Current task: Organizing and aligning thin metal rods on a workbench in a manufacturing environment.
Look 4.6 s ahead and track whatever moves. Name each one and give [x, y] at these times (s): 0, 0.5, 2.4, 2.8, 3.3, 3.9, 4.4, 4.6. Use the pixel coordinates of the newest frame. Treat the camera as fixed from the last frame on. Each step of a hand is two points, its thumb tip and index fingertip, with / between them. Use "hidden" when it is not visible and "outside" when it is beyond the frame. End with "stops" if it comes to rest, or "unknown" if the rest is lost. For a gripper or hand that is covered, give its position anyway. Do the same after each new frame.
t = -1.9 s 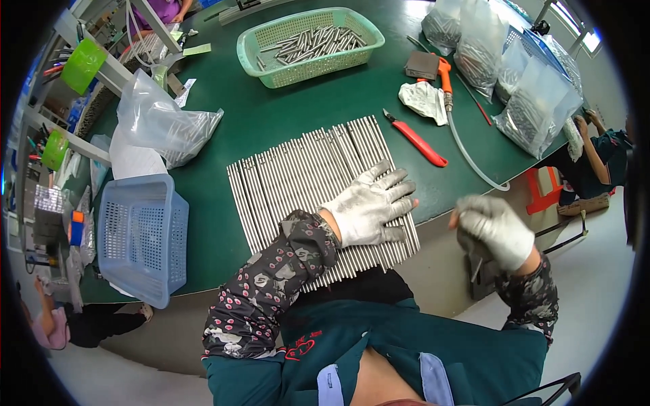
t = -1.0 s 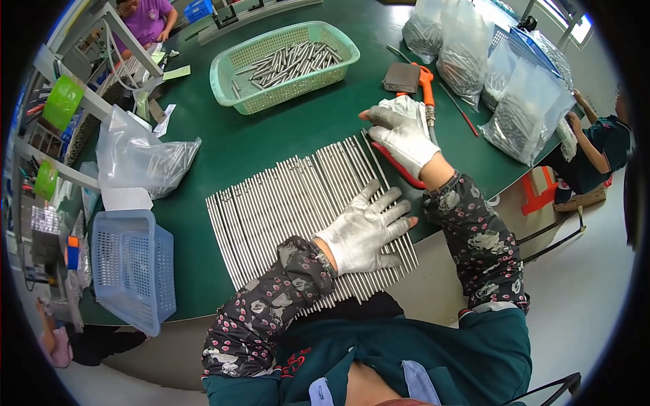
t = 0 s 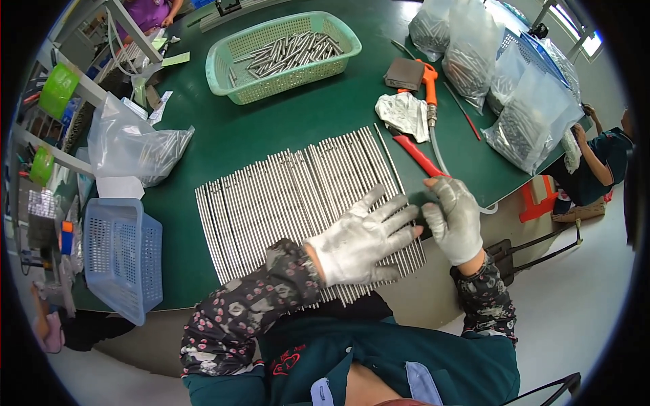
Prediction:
row of long thin metal rods: [303, 213] [302, 219] [290, 223] [290, 225] [282, 228] [274, 232] stops
left hand: [390, 278]/[415, 223] [319, 298]/[344, 242] [314, 318]/[309, 268] [316, 317]/[308, 266] [279, 324]/[259, 267] [271, 329]/[248, 274] [271, 329]/[245, 273] [268, 330]/[240, 274]
right hand: [421, 210]/[425, 185] [392, 256]/[384, 203] [326, 315]/[309, 265] [326, 313]/[309, 265] [305, 333]/[277, 284] [283, 332]/[255, 288] [282, 331]/[253, 287] unknown

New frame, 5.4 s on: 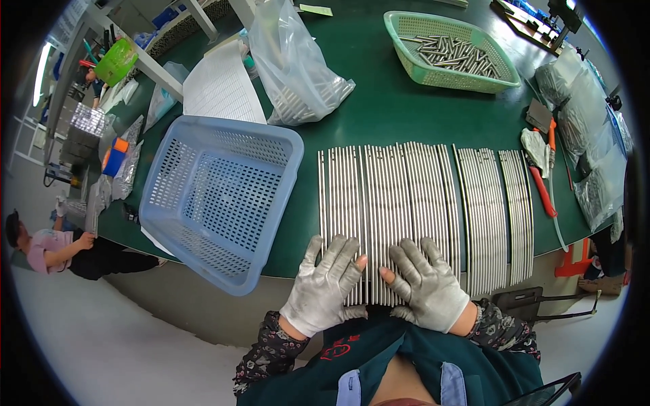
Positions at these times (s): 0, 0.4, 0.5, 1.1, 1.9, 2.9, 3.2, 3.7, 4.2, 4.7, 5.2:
row of long thin metal rods: [418, 216] [418, 216] [418, 217] [419, 219] [424, 218] [425, 217] [428, 217] stops
right hand: [392, 318]/[380, 269] [390, 318]/[374, 270] [388, 316]/[374, 270] [374, 315]/[361, 270] [404, 309]/[409, 254] [417, 309]/[421, 251] [434, 308]/[443, 250] [436, 302]/[444, 248] [450, 300]/[464, 243] [460, 302]/[466, 247] [474, 290]/[489, 238]

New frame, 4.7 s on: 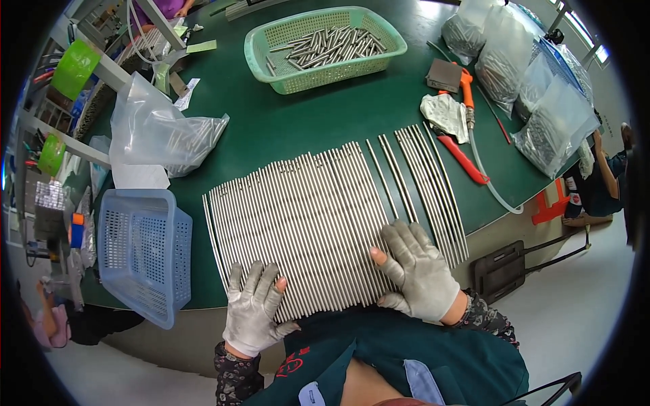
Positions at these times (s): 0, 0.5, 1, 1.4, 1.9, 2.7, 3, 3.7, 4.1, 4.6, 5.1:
row of long thin metal rods: [330, 223] [329, 224] [322, 227] [320, 227] [321, 225] [319, 225] [321, 227] [330, 231] [337, 230] [343, 229] [337, 225]
single long thin metal rod: [452, 189] [438, 189] hidden hidden hidden hidden hidden hidden hidden hidden hidden
left hand: [304, 328]/[286, 276] [301, 328]/[284, 277] [320, 328]/[302, 277] [395, 308]/[401, 253] [403, 299]/[408, 247] [408, 298]/[415, 249] [382, 308]/[383, 250] [382, 296]/[380, 234] [383, 291]/[391, 230] [409, 287]/[419, 226] [421, 281]/[423, 230]
right hand: [377, 305]/[370, 248] [398, 288]/[401, 230] [414, 290]/[417, 229] [409, 297]/[410, 238] [414, 293]/[414, 238] [416, 287]/[419, 234] [414, 290]/[419, 236] [410, 284]/[419, 229] [413, 286]/[429, 226] [427, 275]/[443, 225] [427, 282]/[442, 230]

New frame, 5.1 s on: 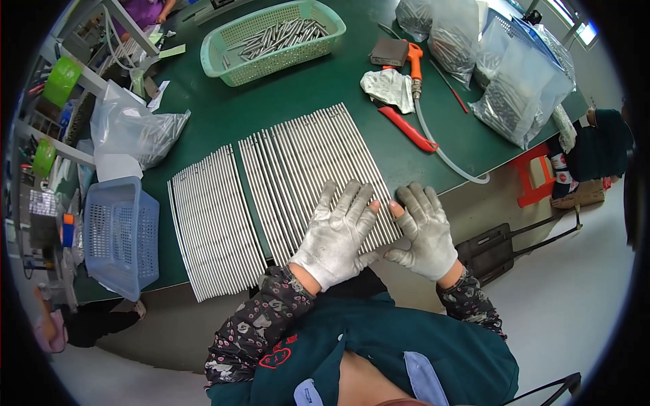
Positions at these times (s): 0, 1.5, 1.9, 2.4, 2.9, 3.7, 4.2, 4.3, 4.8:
row of long thin metal rods: [282, 200] [276, 203] [271, 205] [270, 205] [269, 201] [261, 207] [262, 208] [264, 206] [257, 206]
left hand: [376, 256]/[372, 202] [265, 273]/[227, 222] [307, 286]/[280, 221] [261, 282]/[223, 231] [272, 292]/[278, 264] [271, 289]/[283, 265] [271, 288]/[284, 264] [273, 291]/[284, 265] [268, 313]/[267, 274]
right hand: [381, 257]/[391, 201] [374, 240]/[376, 185] [375, 237]/[379, 184] [379, 236]/[383, 184] [290, 275]/[253, 236] [221, 227]/[188, 205] [219, 231]/[193, 207] [220, 221]/[195, 193] [256, 273]/[228, 234]

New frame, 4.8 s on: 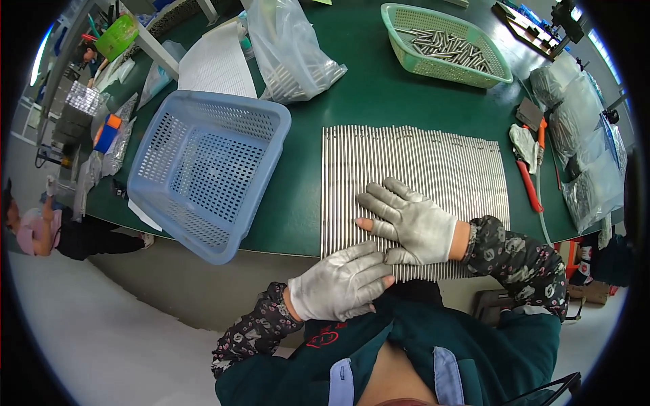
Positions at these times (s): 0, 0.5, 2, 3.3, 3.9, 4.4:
left hand: [369, 309]/[394, 272] [321, 280]/[305, 226] [293, 235]/[276, 185] [285, 232]/[272, 189] [284, 229]/[269, 189] [347, 251]/[323, 194]
right hand: [382, 267]/[359, 216] [343, 218]/[330, 162] [422, 257]/[421, 195] [466, 300]/[485, 239] [471, 289]/[485, 237] [459, 294]/[472, 246]

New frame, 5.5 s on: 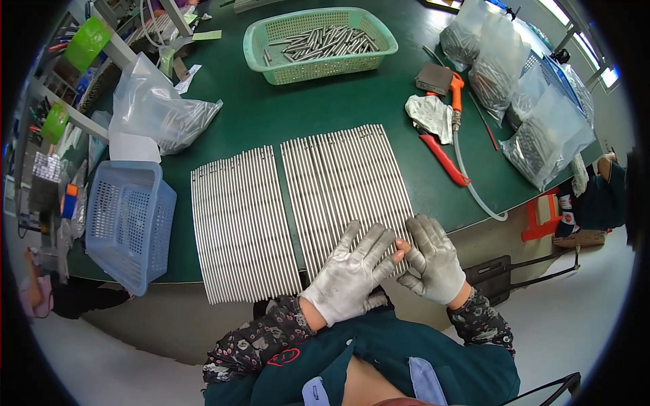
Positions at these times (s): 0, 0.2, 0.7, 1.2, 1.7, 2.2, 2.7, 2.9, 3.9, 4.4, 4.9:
left hand: [386, 299]/[402, 249] [389, 298]/[405, 248] [395, 297]/[410, 249] [374, 301]/[392, 250] [313, 292]/[289, 235] [323, 304]/[299, 239] [282, 287]/[247, 231] [309, 302]/[285, 237] [308, 307]/[283, 244] [305, 306]/[283, 243] [328, 317]/[331, 264]
right hand: [397, 281]/[396, 238] [398, 279]/[398, 236] [403, 275]/[410, 231] [407, 269]/[412, 230] [407, 269]/[414, 229] [409, 269]/[416, 229] [411, 269]/[417, 229] [413, 266]/[419, 228] [415, 262]/[418, 226] [412, 263]/[417, 227] [402, 286]/[402, 226]

